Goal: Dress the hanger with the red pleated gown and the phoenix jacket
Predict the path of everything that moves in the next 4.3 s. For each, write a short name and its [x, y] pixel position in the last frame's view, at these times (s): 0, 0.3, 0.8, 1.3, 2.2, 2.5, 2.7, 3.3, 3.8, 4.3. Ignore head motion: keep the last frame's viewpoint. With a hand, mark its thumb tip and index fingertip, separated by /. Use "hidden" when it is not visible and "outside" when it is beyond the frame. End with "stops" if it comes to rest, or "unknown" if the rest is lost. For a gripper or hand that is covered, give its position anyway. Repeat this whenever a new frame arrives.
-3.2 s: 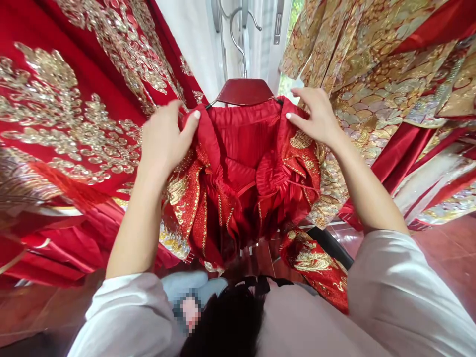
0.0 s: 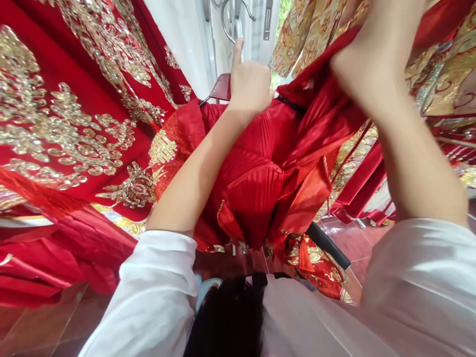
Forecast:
red pleated gown: hidden [236, 186] [238, 187] [238, 180] [236, 189] [235, 184] [236, 179] [238, 179] [234, 174] [234, 180]
maroon hanger with metal hook: [227, 89] [224, 86] [221, 85] [239, 88] [235, 87] [234, 88] [236, 86] stops
left hand: [283, 87]/[276, 93] [280, 93]/[266, 93] [278, 92]/[273, 98] [224, 97]/[232, 71] [197, 87]/[187, 114] [185, 101]/[163, 121] [175, 95]/[161, 121] [180, 108]/[166, 128] [247, 201]/[239, 198] [235, 234]/[231, 231]

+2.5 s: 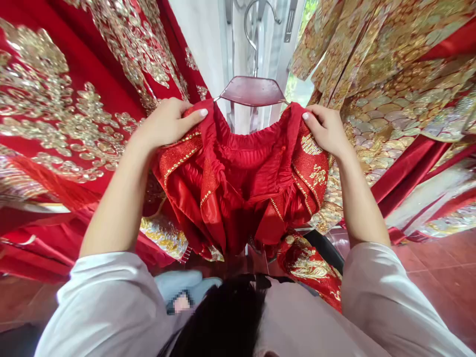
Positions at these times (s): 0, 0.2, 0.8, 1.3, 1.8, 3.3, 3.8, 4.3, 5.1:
red pleated gown: [244, 188] [245, 183] [247, 183] [243, 177] [242, 183] [246, 178] [246, 175] stops
left hand: [201, 102]/[178, 121] [192, 96]/[176, 122] [195, 109]/[180, 127] [254, 206]/[246, 201] [239, 237]/[235, 234] [241, 225]/[241, 230] [238, 206]/[240, 211] [241, 211]/[243, 217] [240, 215]/[242, 223]
right hand: [302, 112]/[300, 120] [312, 109]/[302, 119] [312, 109]/[309, 116] [273, 194]/[280, 200] [255, 209]/[258, 202] [243, 204]/[242, 211] [241, 202]/[243, 209] [240, 178]/[238, 183] [242, 191]/[238, 187]

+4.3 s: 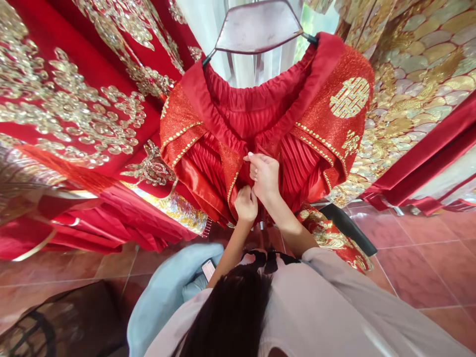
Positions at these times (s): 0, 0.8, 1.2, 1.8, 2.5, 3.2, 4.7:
red pleated gown: [257, 144] [254, 146] [255, 146] [254, 156] [258, 159] [257, 153] [257, 149]
left hand: [252, 188]/[254, 195] [251, 193]/[254, 200] [252, 195]/[254, 201] [246, 187]/[255, 191] [261, 197]/[266, 205] [252, 173]/[242, 175] [250, 171]/[257, 177]
right hand: [248, 152]/[246, 158] [250, 167]/[247, 163] [250, 165]/[253, 172] [250, 207]/[257, 214] [255, 190]/[254, 197] [252, 191]/[254, 199] [255, 182]/[252, 185]

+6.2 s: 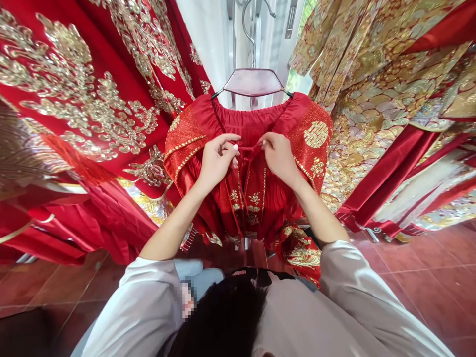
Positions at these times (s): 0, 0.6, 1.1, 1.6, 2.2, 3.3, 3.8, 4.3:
left hand: [240, 148]/[244, 144] [214, 136]/[212, 137] [249, 118]/[243, 124] [246, 133]/[243, 137] [234, 135]/[229, 137] [230, 139]/[222, 145] [212, 96]/[197, 112] [217, 109]/[207, 112]
right hand: [264, 143]/[255, 149] [271, 147]/[271, 150] [251, 121]/[245, 120] [252, 132]/[244, 123] [267, 132]/[267, 133] [272, 129]/[277, 127] [320, 114]/[312, 112] [312, 104]/[314, 114]

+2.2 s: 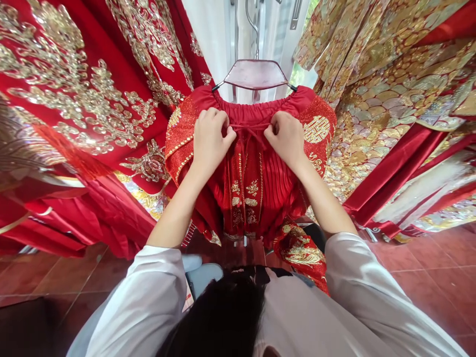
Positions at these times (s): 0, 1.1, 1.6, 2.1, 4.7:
red pleated gown: [249, 167] [249, 166] [248, 164] [251, 163] [249, 150]
red and gold phoenix jacket: [301, 254] [301, 254] [301, 254] [301, 254] [219, 211]
left hand: [233, 130]/[229, 132] [230, 134]/[222, 141] [212, 89]/[196, 106] [216, 102]/[206, 106] [177, 216]/[173, 223]
right hand: [268, 128]/[268, 128] [273, 125]/[278, 123] [323, 109]/[316, 107] [315, 98]/[317, 110] [245, 215]/[247, 216]

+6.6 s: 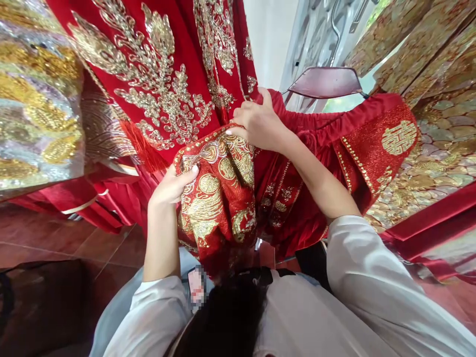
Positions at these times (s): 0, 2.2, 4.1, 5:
red and gold phoenix jacket: [217, 196] [254, 173] hidden [234, 126]
maroon hanger with metal hook: [326, 82] [326, 82] hidden [302, 77]
left hand: [199, 169]/[198, 156] [309, 112]/[301, 99] unknown
right hand: [221, 128]/[232, 131] [321, 100]/[318, 114] unknown

